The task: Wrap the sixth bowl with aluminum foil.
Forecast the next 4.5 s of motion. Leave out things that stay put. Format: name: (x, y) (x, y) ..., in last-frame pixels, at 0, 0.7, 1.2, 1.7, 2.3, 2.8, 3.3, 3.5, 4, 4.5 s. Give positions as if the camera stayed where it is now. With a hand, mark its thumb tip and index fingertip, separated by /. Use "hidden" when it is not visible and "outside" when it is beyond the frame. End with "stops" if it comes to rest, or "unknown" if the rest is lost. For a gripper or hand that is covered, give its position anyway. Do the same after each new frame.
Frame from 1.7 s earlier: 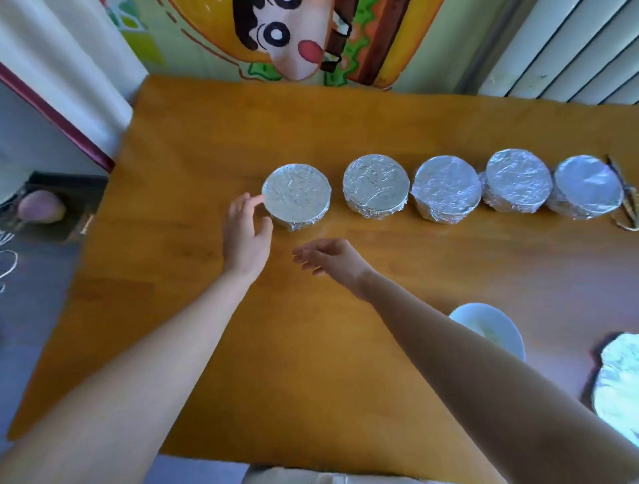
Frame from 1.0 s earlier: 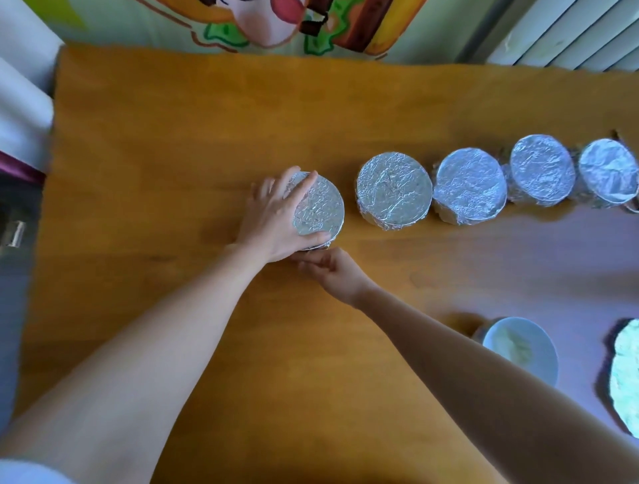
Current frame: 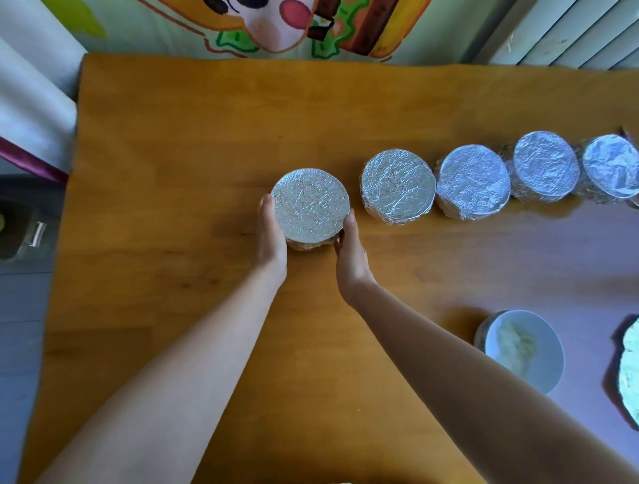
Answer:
left hand: (272, 195)/(281, 196) (288, 251)/(309, 252) (266, 242)/(279, 238) (291, 251)/(302, 248) (278, 236)/(286, 250) (283, 230)/(288, 237) (290, 235)/(283, 239) (288, 236)/(280, 232) (287, 233)/(292, 243) (285, 237)/(287, 241)
right hand: (343, 212)/(342, 209) (335, 247)/(318, 249) (342, 240)/(334, 245) (341, 236)/(342, 237) (335, 225)/(333, 237) (325, 228)/(323, 234) stops

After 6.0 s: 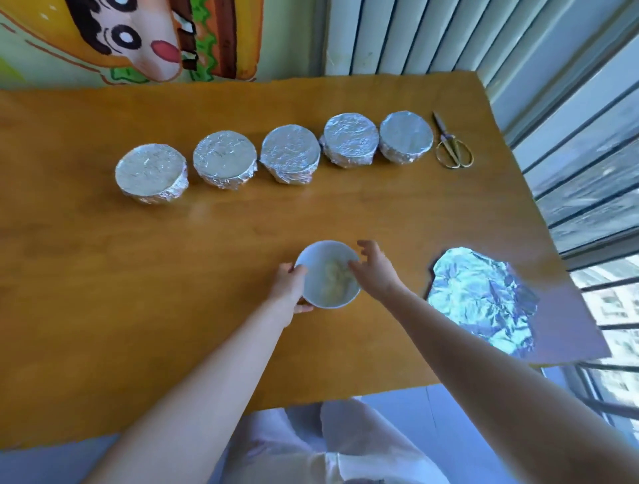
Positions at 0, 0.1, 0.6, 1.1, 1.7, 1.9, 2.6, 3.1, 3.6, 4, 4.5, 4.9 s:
white bowl with food: (329, 274) (337, 275) (349, 274) (349, 274) hidden hidden hidden hidden hidden hidden hidden hidden
aluminum foil sheet: (483, 297) (483, 297) (468, 297) (465, 307) (383, 267) (350, 266) (356, 269) (352, 273) (354, 276) (353, 280) (355, 281) (348, 283)
left hand: (306, 268)/(304, 267) (317, 272)/(313, 271) (420, 271)/(429, 267) (443, 305)/(447, 309) (357, 263)/(362, 267) (318, 271)/(323, 272) (392, 294)/(366, 231) (389, 307)/(349, 230) (386, 307)/(353, 233) (390, 308)/(349, 235) (387, 281)/(349, 232) (337, 223)/(328, 222)
right hand: (348, 263)/(358, 244) (357, 272)/(364, 252) (456, 301)/(459, 284) (463, 311)/(465, 295) (425, 263)/(424, 240) (386, 272)/(386, 242) (375, 284)/(379, 246) (372, 279)/(374, 240) (376, 264)/(375, 233) (365, 249)/(357, 230) (366, 243)/(363, 226) (345, 305)/(354, 240)

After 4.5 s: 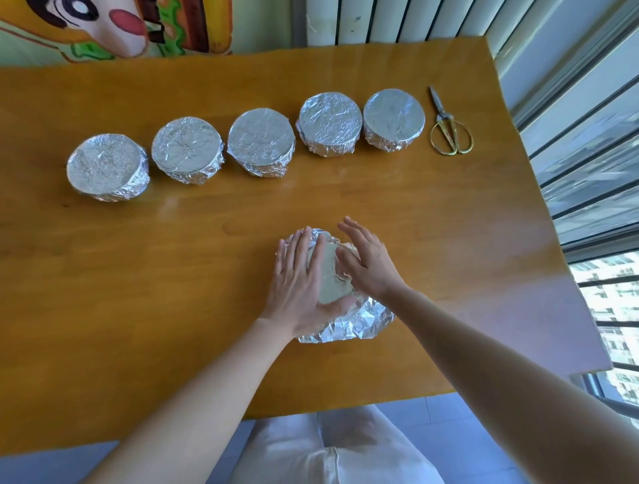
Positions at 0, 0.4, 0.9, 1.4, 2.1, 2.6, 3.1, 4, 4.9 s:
left hand: (356, 294)/(320, 234) (308, 223)/(301, 220) (306, 238)/(306, 249) (289, 236)/(286, 224) (288, 248)/(287, 245) (341, 328)/(320, 246) (341, 330)/(306, 247) (341, 328)/(310, 245) (358, 311)/(344, 249)
right hand: (337, 247)/(338, 225) (312, 317)/(326, 243) (311, 316)/(327, 246) (310, 318)/(325, 245) (310, 312)/(328, 239) (338, 329)/(365, 241) (334, 328)/(358, 243) (337, 325)/(360, 240) (378, 278)/(370, 262)

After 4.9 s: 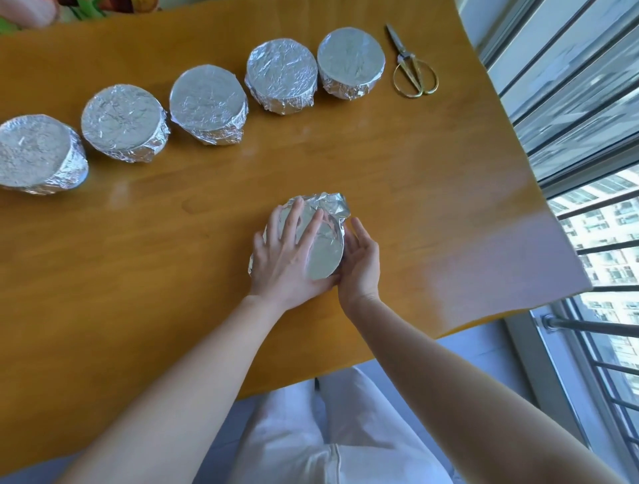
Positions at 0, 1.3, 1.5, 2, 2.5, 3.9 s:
left hand: (339, 271)/(316, 209) (340, 283)/(311, 202) (335, 281)/(278, 205) (334, 273)/(272, 207) (263, 214)/(275, 206) (304, 282)/(243, 237)
right hand: (356, 235)/(346, 220) (335, 189)/(320, 178) (306, 196)/(287, 192) (303, 201)/(291, 194) (321, 207)/(307, 201) (298, 288)/(328, 200)

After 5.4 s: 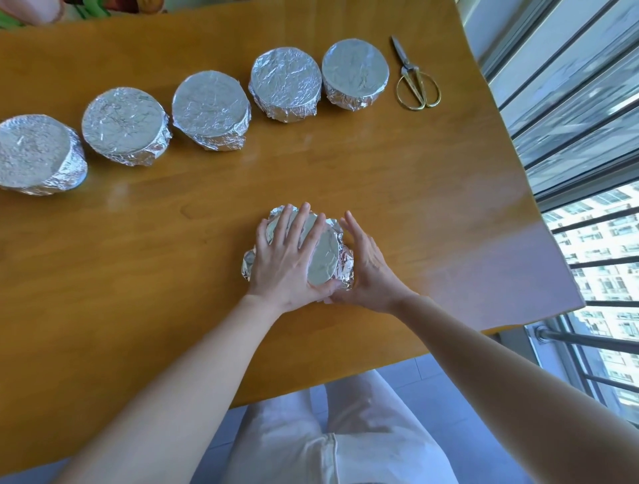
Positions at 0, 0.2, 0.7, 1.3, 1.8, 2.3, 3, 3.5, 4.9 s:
white bowl with food: (302, 250) (301, 250) (277, 248) (267, 247) stops
aluminum foil sheet: (302, 247) (301, 248) (277, 246) (267, 245) stops
left hand: (337, 277)/(317, 215) (339, 278)/(316, 215) (314, 265)/(286, 210) (306, 261)/(275, 208) (306, 261)/(274, 208) (305, 259)/(273, 208) (305, 260)/(274, 209) (302, 273)/(282, 214) (309, 261)/(278, 213)
right hand: (320, 297)/(347, 213) (341, 286)/(352, 237) (317, 274)/(310, 253) (311, 273)/(307, 254) (313, 263)/(306, 255) (298, 281)/(306, 264) (308, 271)/(311, 260) (307, 281)/(306, 279) (308, 254)/(306, 245)

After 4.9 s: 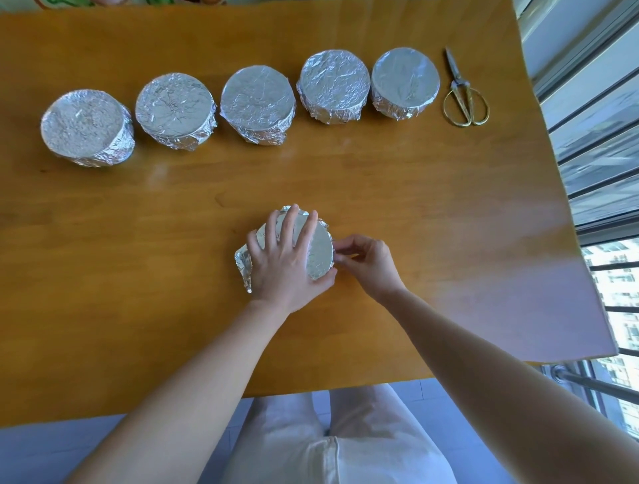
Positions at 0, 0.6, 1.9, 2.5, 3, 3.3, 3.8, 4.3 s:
white bowl with food: (295, 247) (294, 251) (294, 253) (295, 252) (290, 259) (282, 265) (282, 260) (281, 259)
aluminum foil sheet: (295, 245) (294, 249) (294, 251) (295, 250) (291, 257) (284, 263) (282, 256) (281, 257)
left hand: (333, 266)/(309, 214) (329, 275)/(315, 221) (327, 278)/(316, 222) (336, 293)/(317, 212) (323, 291)/(293, 214) (310, 282)/(289, 218) (328, 271)/(289, 223) (325, 272)/(288, 222)
right hand: (333, 258)/(333, 249) (333, 263)/(330, 252) (330, 265)/(328, 260) (328, 237)/(323, 233) (328, 260)/(325, 256) (329, 261)/(331, 265) (335, 267)/(316, 251) (327, 274)/(313, 258)

